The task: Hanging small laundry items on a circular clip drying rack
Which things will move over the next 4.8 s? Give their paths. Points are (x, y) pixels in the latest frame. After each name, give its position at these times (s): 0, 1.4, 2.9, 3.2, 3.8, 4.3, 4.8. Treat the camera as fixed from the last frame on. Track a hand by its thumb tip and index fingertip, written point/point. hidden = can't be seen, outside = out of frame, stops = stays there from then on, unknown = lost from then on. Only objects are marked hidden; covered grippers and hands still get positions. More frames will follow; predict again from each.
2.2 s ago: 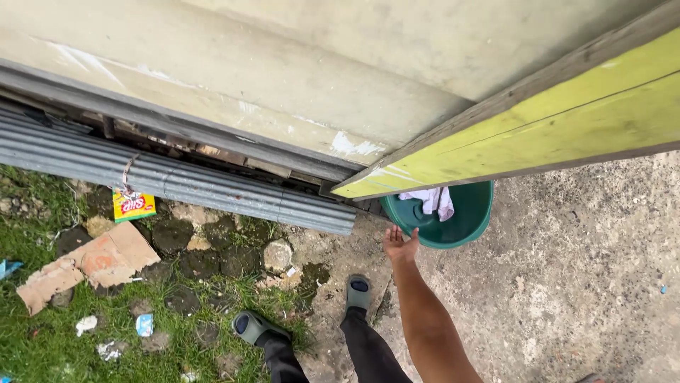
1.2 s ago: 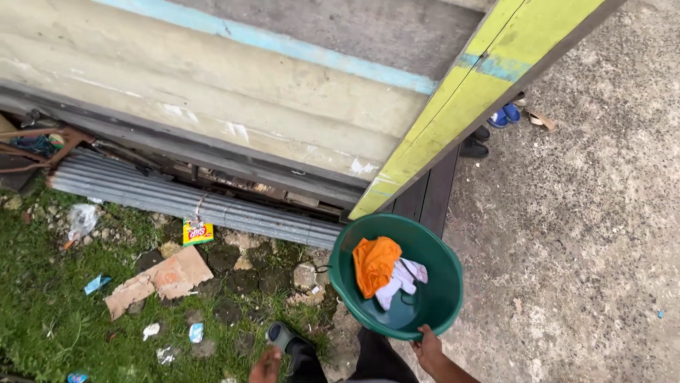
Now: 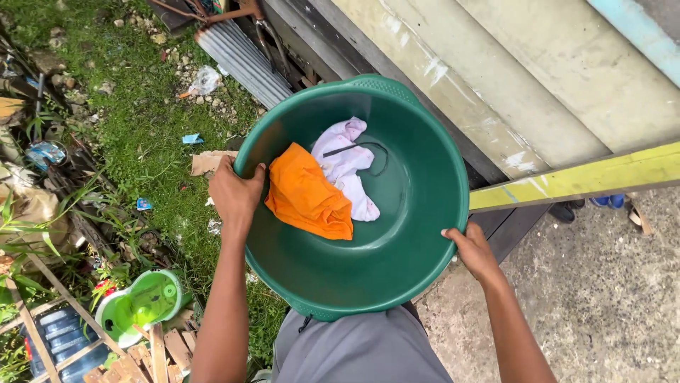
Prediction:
green plastic basin: (351, 198) (339, 203) (349, 215) (354, 213) (339, 211) (352, 223) (392, 229)
small pale lilac shorts: (346, 165) (346, 165) (328, 169) (311, 176) (298, 183) (302, 195) (334, 205)
orange garment: (306, 195) (312, 245) (320, 255) stops
left hand: (262, 167)/(242, 171) (254, 168)/(239, 163) (308, 174)/(262, 158) (299, 172)/(266, 156) (256, 168)/(252, 157) (266, 176)/(264, 164) (317, 203)/(311, 186)
right hand: (440, 230)/(441, 239) (341, 246)/(334, 228) (328, 143)/(322, 127) (332, 124)/(289, 127) (416, 201)/(448, 165) (441, 225)/(454, 219) (465, 248)/(475, 235)

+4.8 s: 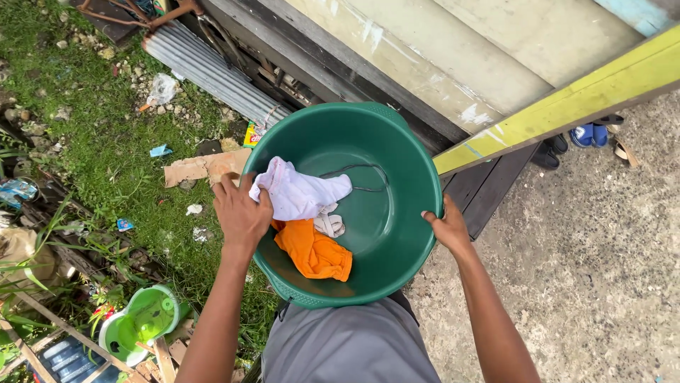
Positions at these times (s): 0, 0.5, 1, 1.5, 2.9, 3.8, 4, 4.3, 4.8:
green plastic basin: (341, 204) (425, 212) (431, 243) (472, 253) (498, 195) stops
small pale lilac shorts: (295, 191) (382, 207) (432, 222) (461, 220) (436, 203) (438, 224) (431, 224) (411, 226) (378, 209)
left hand: (261, 191)/(254, 175) (365, 207)/(367, 201) (424, 219)/(423, 216) (452, 219)/(452, 211) (428, 209)/(419, 205) (428, 214)/(434, 211) (427, 218)/(432, 213) (394, 220)/(397, 211) (393, 234)/(364, 223)
right hand: (429, 211)/(439, 196) (457, 258)/(468, 249) (456, 294)/(470, 293) (459, 301)/(461, 314) (465, 211)/(461, 214) (452, 201)/(442, 180) (440, 217)/(428, 171) (424, 198)/(415, 179) (414, 169)/(422, 163)

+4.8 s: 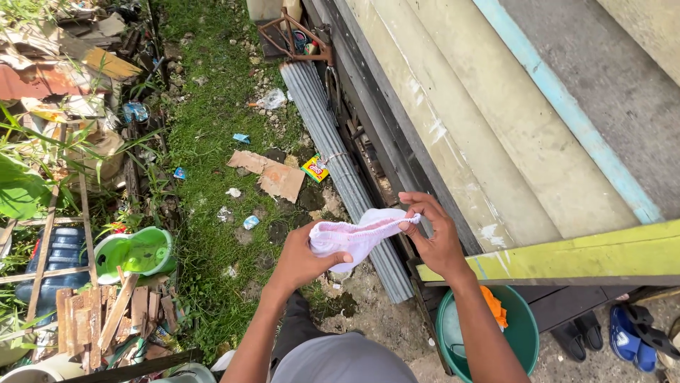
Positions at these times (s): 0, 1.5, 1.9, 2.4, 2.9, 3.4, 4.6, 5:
small pale lilac shorts: (354, 236) (222, 178) (214, 162) (220, 152) (222, 112) (243, 82) (274, 50) (265, 46)
left hand: (353, 259)/(338, 241) (192, 156)/(195, 141) (174, 151)/(184, 142) (192, 151)/(182, 153) (197, 117)/(184, 120) (218, 80)/(206, 69) (280, 46)/(264, 28) (257, 71)/(249, 60)
right hand: (398, 221)/(407, 221) (288, 171)/(279, 168) (259, 153)/(258, 139) (252, 134)/(260, 125) (255, 96)/(254, 88) (279, 62)/(272, 49) (268, 20)/(265, 20) outside

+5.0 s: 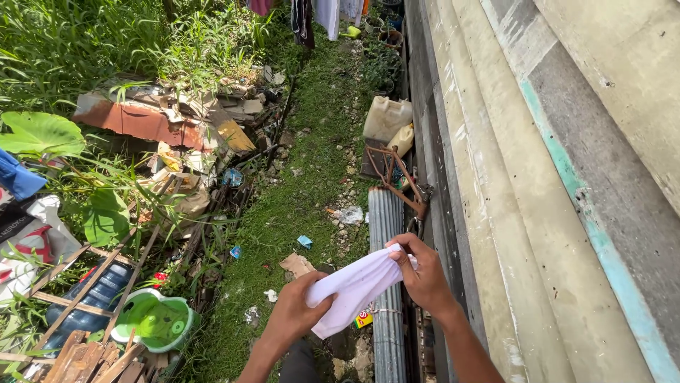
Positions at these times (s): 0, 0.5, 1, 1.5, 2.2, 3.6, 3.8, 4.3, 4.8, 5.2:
small pale lilac shorts: (353, 287) (340, 245) (327, 192) (306, 189) (286, 164) (311, 122) (316, 112) (337, 94) (354, 81) (358, 80)
left hand: (333, 301)/(331, 281) (274, 276)/(275, 273) (266, 252)/(266, 255) (288, 241)/(295, 243) (298, 215)/(300, 210) (304, 129)/(313, 120) (313, 126)/(318, 117) (332, 106)/(339, 89) (347, 86)/(354, 79) (358, 75)/(362, 69)
right hand: (394, 252)/(390, 248) (386, 203)/(385, 201) (341, 162)/(342, 163) (327, 153)/(329, 162) (294, 133)/(293, 139) (298, 102)/(304, 94) (303, 94)/(313, 86) (328, 74)/(333, 66) (349, 65)/(352, 57) (360, 68)/(359, 60)

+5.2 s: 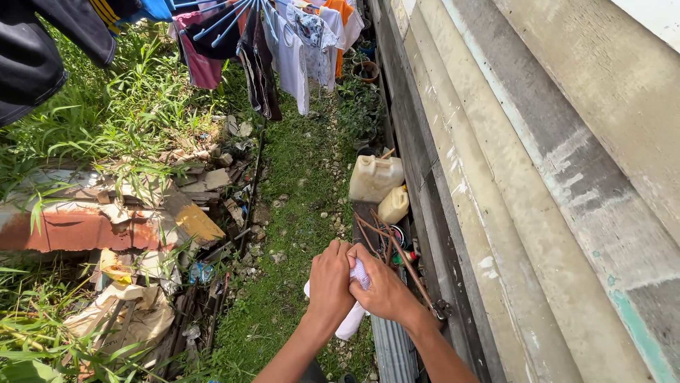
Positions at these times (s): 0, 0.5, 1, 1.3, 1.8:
small pale lilac shorts: (354, 295) (354, 285) (346, 269) (340, 251) (337, 213)
left hand: (350, 270)/(355, 263) (352, 262)/(355, 255) (340, 267)/(345, 239) (335, 250)/(339, 228) (322, 226)/(323, 214)
right hand: (356, 283)/(353, 271) (355, 276)/(352, 261) (338, 265)/(339, 247) (337, 240)/(336, 230) (350, 184)/(347, 176)

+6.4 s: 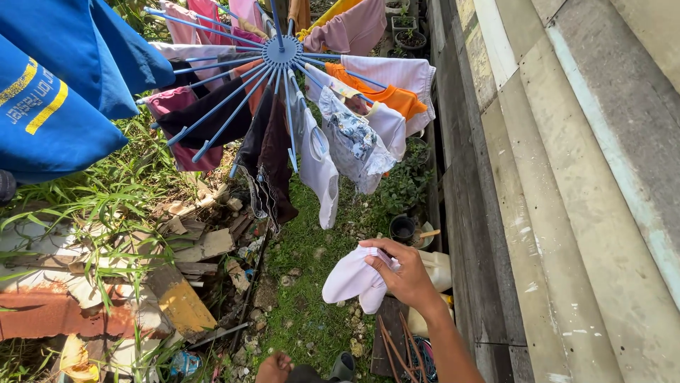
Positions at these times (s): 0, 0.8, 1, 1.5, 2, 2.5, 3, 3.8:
small pale lilac shorts: (359, 277) (368, 265) (371, 253) (372, 185) (365, 122) (356, 92) (362, 88) (362, 69)
blue circular drying rack: (282, 49) (282, 49) (282, 49) (282, 49) (273, 14) (275, 19) (280, 9) outside
left hand: (292, 367)/(291, 360) (303, 281)/(303, 279) (310, 251)/(310, 249) (305, 122)/(305, 111) (305, 60)/(285, 17) (303, 47)/(282, 5) (300, 39)/outside (301, 23)/outside
right hand: (367, 259)/(360, 244) (381, 245)/(376, 230) (388, 232)/(383, 217) (387, 139)/(372, 141) (384, 71)/(373, 75) (373, 40)/(361, 42) (377, 42)/(366, 47) (376, 26)/(367, 29)

